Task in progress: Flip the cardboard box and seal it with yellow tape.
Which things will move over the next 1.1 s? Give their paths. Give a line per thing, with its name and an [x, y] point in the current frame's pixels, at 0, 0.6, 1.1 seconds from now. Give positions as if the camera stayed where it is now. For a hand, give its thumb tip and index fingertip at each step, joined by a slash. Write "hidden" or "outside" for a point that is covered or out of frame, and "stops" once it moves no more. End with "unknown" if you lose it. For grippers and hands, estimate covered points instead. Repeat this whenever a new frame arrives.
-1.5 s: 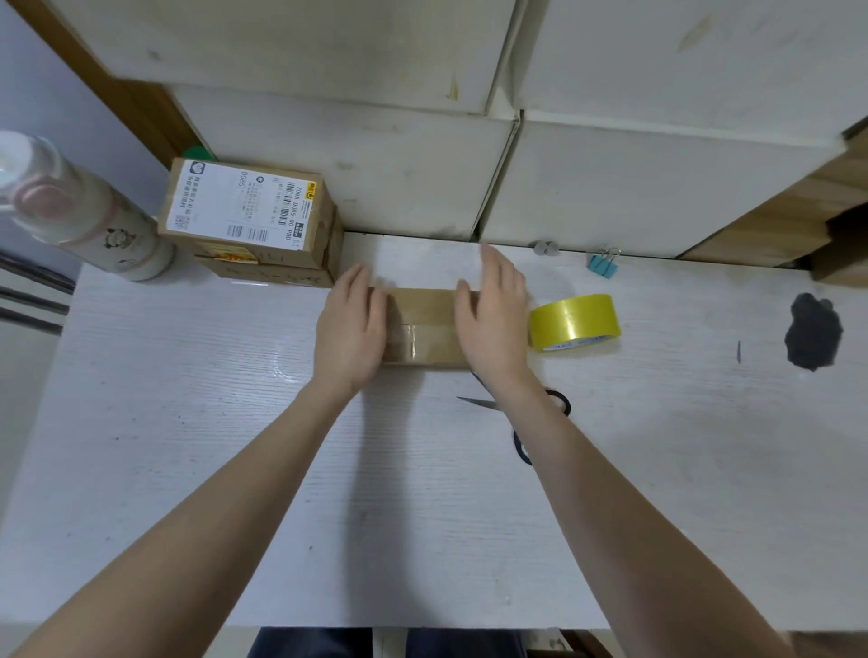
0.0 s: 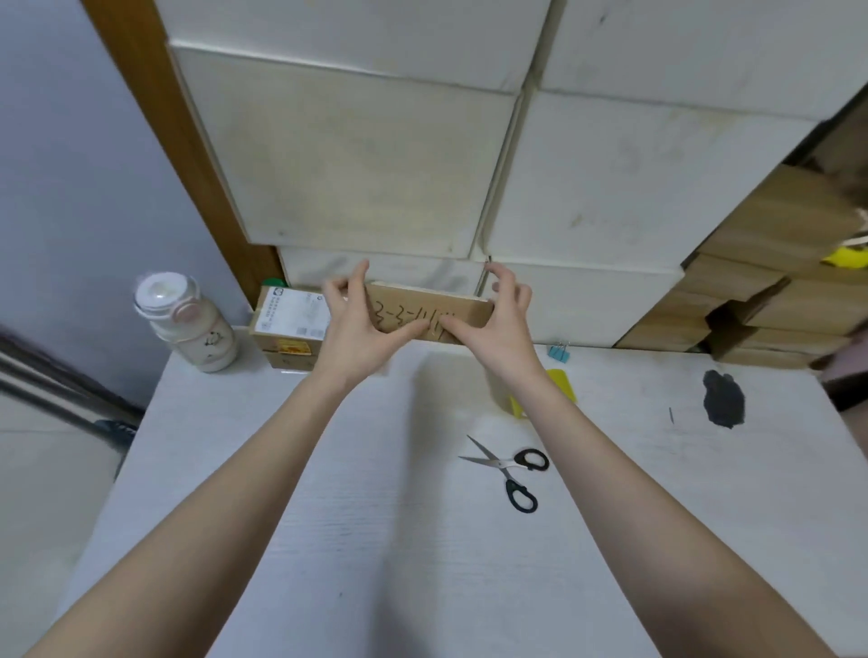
small cardboard box with handwritten numbers: [426, 313] [297, 292] [312, 298]
left hand: [424, 319]/[366, 258] [278, 324]/[263, 270] [287, 330]/[279, 278]
right hand: [440, 318]/[479, 269] [325, 309]/[326, 273] [333, 319]/[341, 280]

